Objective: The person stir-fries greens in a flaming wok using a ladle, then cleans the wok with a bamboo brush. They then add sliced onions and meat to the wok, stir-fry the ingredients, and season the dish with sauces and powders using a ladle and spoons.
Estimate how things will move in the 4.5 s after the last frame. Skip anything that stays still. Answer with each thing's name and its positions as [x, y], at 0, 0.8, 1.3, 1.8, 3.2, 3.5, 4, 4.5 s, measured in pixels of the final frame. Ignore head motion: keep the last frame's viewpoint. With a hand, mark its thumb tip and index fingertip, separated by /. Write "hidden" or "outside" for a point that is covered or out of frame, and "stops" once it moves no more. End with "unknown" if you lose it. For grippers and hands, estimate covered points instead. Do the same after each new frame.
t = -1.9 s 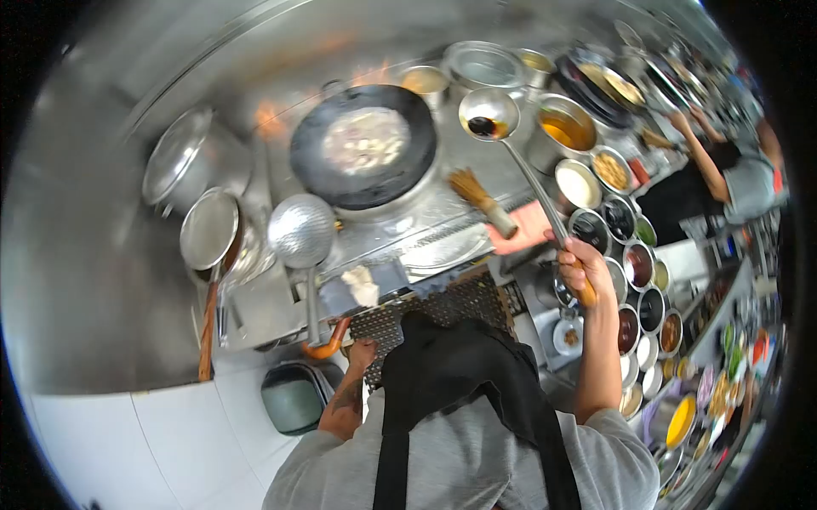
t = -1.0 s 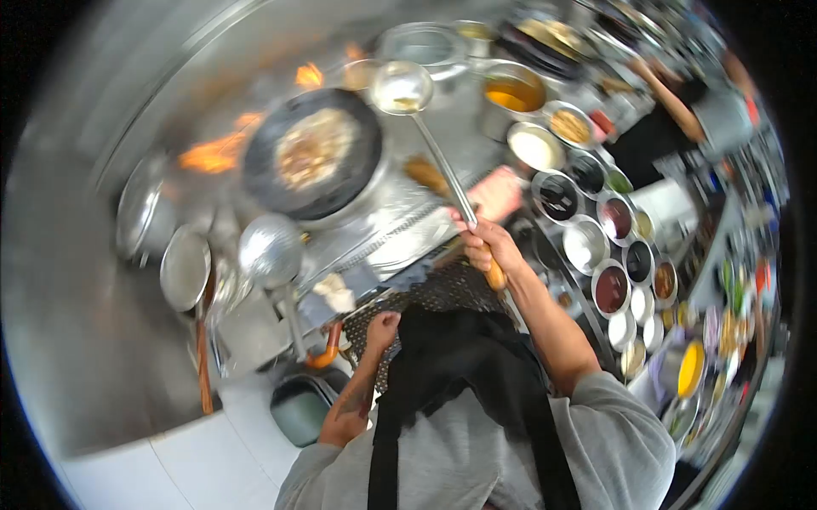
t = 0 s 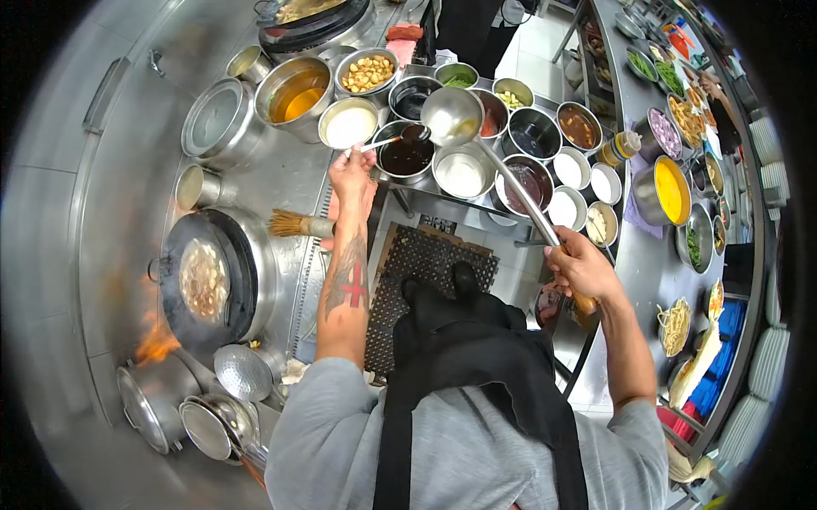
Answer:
long steel ladle with wooden handle: [506, 176] [501, 189] [404, 143] [204, 264] [239, 275] [239, 275] [239, 275] [213, 287]
small metal sauce spoon: [387, 142] [381, 142] hidden hidden [398, 166] stops
left hand: [356, 145]/[364, 144] [354, 156]/[361, 154] [363, 182]/[361, 181] [223, 305]/[225, 312] [394, 272]/[395, 263] [448, 261]/[451, 253] [289, 279]/[324, 257] [262, 303]/[271, 297]
right hand: [548, 247]/[543, 240] [539, 256]/[533, 248] [473, 238]/[468, 218] [246, 290]/[233, 271] [521, 360]/[495, 361] [538, 360]/[515, 358] [616, 287]/[618, 283] [557, 317]/[561, 306]

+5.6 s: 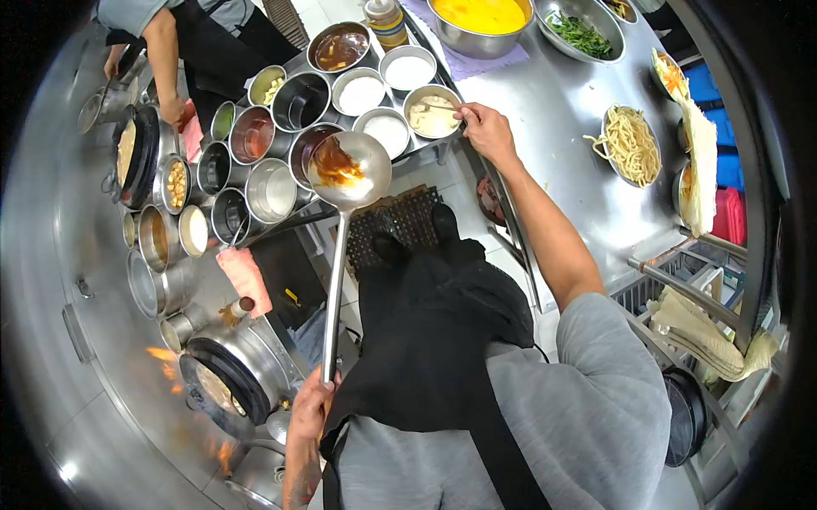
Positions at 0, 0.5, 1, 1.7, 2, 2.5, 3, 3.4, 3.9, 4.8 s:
long steel ladle with wooden handle: [340, 255] [331, 229] [365, 241] [346, 237] [346, 231] [328, 216] [293, 233] [309, 227] [306, 222] [295, 183]
metal seasoning spoon: [444, 108] [455, 122] [451, 107] [443, 108] [444, 127] [444, 108] [403, 126] [401, 140] [399, 140] [372, 80]
left hand: [331, 384]/[338, 382] [324, 344]/[333, 342] [335, 353]/[344, 354] [335, 338]/[343, 342] [332, 333]/[344, 336] [320, 313]/[331, 316] [294, 317]/[304, 319] [307, 318]/[314, 321] [310, 315]/[317, 317] [292, 260]/[301, 264]
right hand: [465, 109]/[462, 109] [489, 124]/[476, 123] [483, 105]/[476, 107] [487, 101]/[476, 104] [472, 119]/[465, 125] [448, 89]/[447, 97] [425, 117]/[422, 120] [414, 133]/[412, 138] [421, 124]/[418, 132] [375, 65]/[378, 68]

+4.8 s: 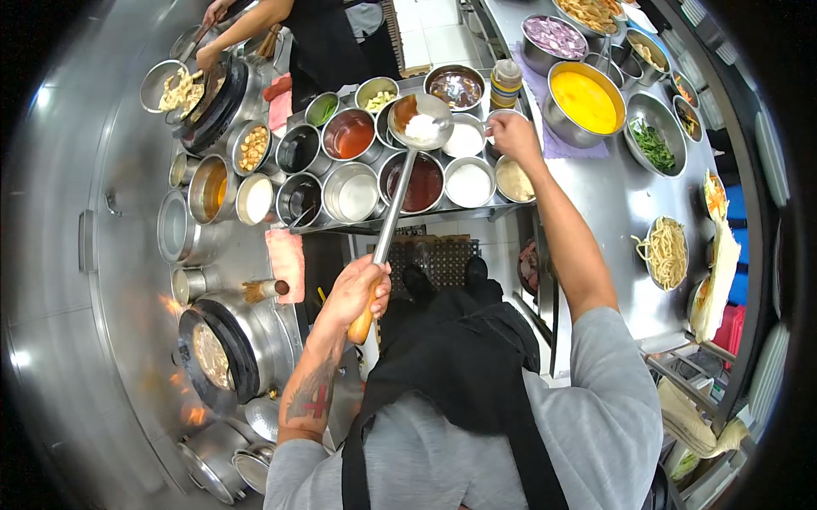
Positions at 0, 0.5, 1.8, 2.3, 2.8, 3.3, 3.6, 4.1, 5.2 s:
long steel ladle with wooden handle: [398, 198] [385, 201] [445, 211] [485, 226] [663, 283] [636, 246] [302, 218] [196, 361] [207, 365]
metal seasoning spoon: [480, 131] [476, 147] [523, 193] stops
squeeze bottle with yellow and blue bands: [506, 84] [506, 84] [506, 84] [506, 84] [503, 83] [425, 71] [317, 308] [293, 456] [212, 427]
left hand: [383, 265]/[388, 271] [372, 261]/[378, 267] [410, 281]/[415, 290] [440, 312]/[441, 315] [524, 99]/[482, 66] [452, 79]/[386, 38] [323, 357]/[272, 321] [295, 460]/[283, 462] [216, 428]/[208, 430]
right hand: [493, 122]/[491, 124] [496, 145]/[492, 145] [555, 199]/[548, 199] [556, 210]/[569, 208] [640, 353]/[643, 332] [626, 325]/[625, 302] [400, 295]/[381, 265] [223, 354]/[213, 346] [231, 368]/[235, 363]

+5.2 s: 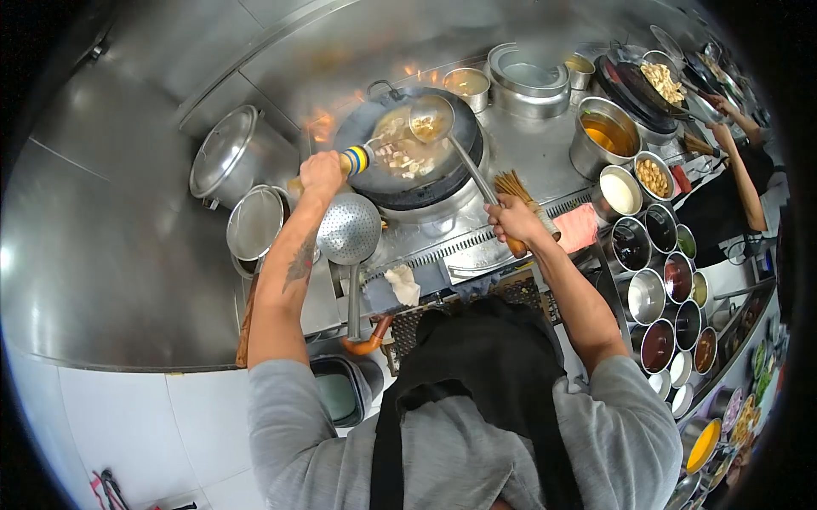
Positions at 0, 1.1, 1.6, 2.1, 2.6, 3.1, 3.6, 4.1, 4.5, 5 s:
long steel ladle with wooden handle: [470, 166] [463, 171] [457, 161] [438, 116] [438, 155] [436, 139] [591, 244] [685, 346] [687, 377] [693, 381]
squeeze bottle with yellow and blue bands: [337, 167] [306, 163] [299, 169] [351, 208] [325, 233] [305, 257] [717, 316] [708, 389] stops
left hand: [343, 175]/[333, 163] [302, 161]/[299, 160] [295, 166]/[293, 167] [359, 208]/[356, 205] [338, 234]/[328, 217] [323, 260]/[306, 235] [707, 329]/[715, 293] [706, 400]/[715, 380] [692, 425]/[701, 410] [573, 305]/[575, 298]
right hand: [485, 207]/[486, 209] [472, 202]/[473, 208] [470, 196]/[472, 202] [467, 156]/[471, 150] [453, 186]/[453, 194] [469, 198]/[468, 195] [584, 317]/[579, 303] [636, 419]/[638, 402] [642, 421]/[647, 417] [654, 413]/[654, 413]

